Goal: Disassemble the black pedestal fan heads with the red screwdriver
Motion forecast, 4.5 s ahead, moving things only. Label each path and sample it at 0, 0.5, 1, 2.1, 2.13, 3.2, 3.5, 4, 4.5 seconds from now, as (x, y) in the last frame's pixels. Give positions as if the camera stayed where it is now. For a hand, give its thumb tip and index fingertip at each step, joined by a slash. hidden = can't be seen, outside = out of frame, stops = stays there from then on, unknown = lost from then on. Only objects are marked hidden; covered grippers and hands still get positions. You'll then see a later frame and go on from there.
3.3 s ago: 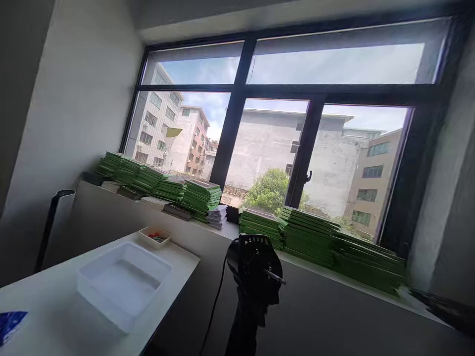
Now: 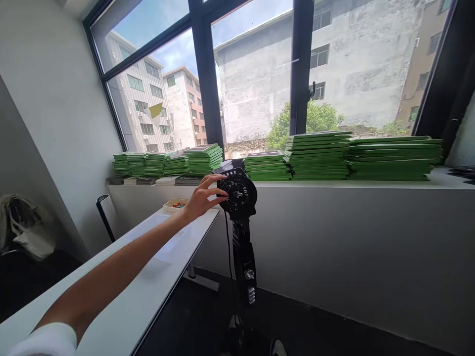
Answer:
red-handled screwdriver: hidden hidden (277, 306) (249, 203) (248, 202) (245, 193) (239, 189) (232, 189) (233, 189)

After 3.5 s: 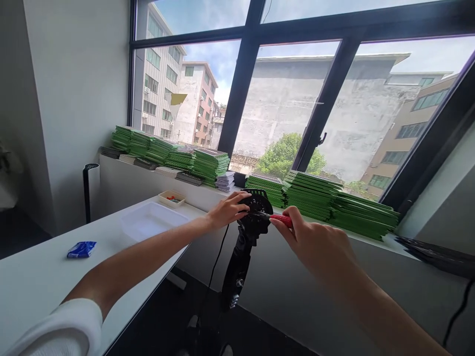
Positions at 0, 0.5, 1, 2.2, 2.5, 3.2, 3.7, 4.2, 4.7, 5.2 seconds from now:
red-handled screwdriver: (275, 218) (270, 216) (269, 215) (264, 217) (264, 217) (253, 217) (254, 193) (259, 195) (253, 205) (252, 208)
left hand: (247, 213)/(249, 212) (246, 211)/(249, 211) (245, 213)/(248, 210) (244, 194)/(247, 184) (254, 193)/(253, 189) (246, 189)/(250, 187) stops
right hand: (273, 218)/(284, 220) (267, 218)/(272, 214) (269, 219)/(274, 212) (264, 218)/(270, 214) (262, 218)/(267, 211) (250, 217)/(253, 208) (251, 195)/(252, 190) (254, 197)/(255, 191) (252, 206)/(251, 191) (251, 213)/(251, 199)

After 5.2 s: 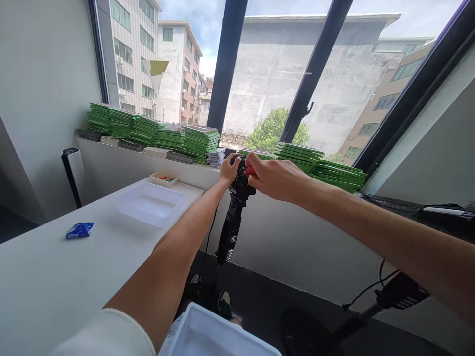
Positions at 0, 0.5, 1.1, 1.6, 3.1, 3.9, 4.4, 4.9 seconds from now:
red-handled screwdriver: (249, 171) (253, 175) (257, 170) (254, 171) (253, 172) (257, 171) (257, 166) (264, 172)
right hand: (249, 175)/(248, 163) (250, 176)/(255, 166) (254, 168)/(263, 168) (252, 173)/(256, 163) (251, 167)/(265, 166) (254, 175)/(259, 164) (255, 165)/(263, 162) (259, 170)/(269, 169)

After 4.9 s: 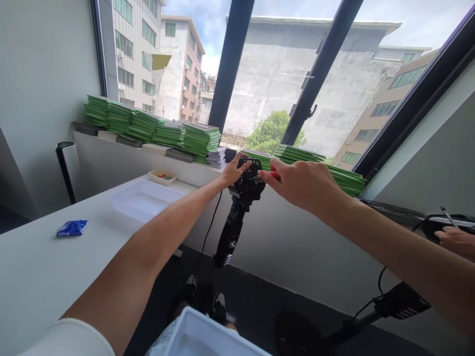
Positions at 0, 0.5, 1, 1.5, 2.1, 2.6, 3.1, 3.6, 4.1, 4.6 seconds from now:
red-handled screwdriver: (270, 175) (269, 191) (273, 187) (271, 185) (272, 188) (279, 196) (276, 191) (274, 193) (273, 192) (272, 186)
right hand: (265, 172)/(274, 172) (262, 192)/(272, 189) (266, 184)/(275, 186) (263, 182)/(278, 183) (268, 185)/(272, 185) (278, 195)/(279, 196) (274, 194)/(276, 193) (273, 192)/(276, 192) (272, 193)/(275, 193) (267, 185)/(278, 187)

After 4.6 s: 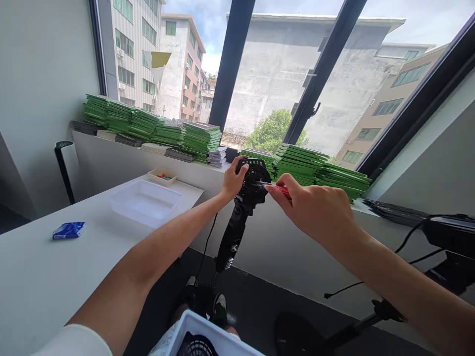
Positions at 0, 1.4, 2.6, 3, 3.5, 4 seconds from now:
red-handled screwdriver: (276, 189) (274, 183) (271, 186) (270, 186) (288, 265) outside
left hand: (246, 165)/(249, 159) (245, 179)/(248, 160) (242, 177)/(246, 161) (242, 178)/(246, 161) (245, 181)/(244, 162) (245, 186)/(239, 161)
right hand: (271, 188)/(282, 190) (264, 181)/(283, 182) (266, 186)/(279, 181) (267, 188)/(276, 185) (291, 273)/(296, 264) outside

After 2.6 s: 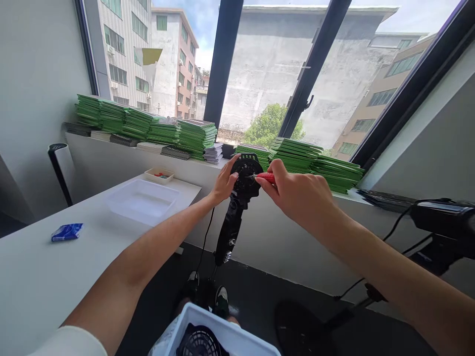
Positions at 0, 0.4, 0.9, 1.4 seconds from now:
red-handled screwdriver: (263, 177) (262, 178) (280, 250) outside
right hand: (259, 178)/(271, 173) (259, 180)/(269, 177) (283, 258)/(287, 249) outside

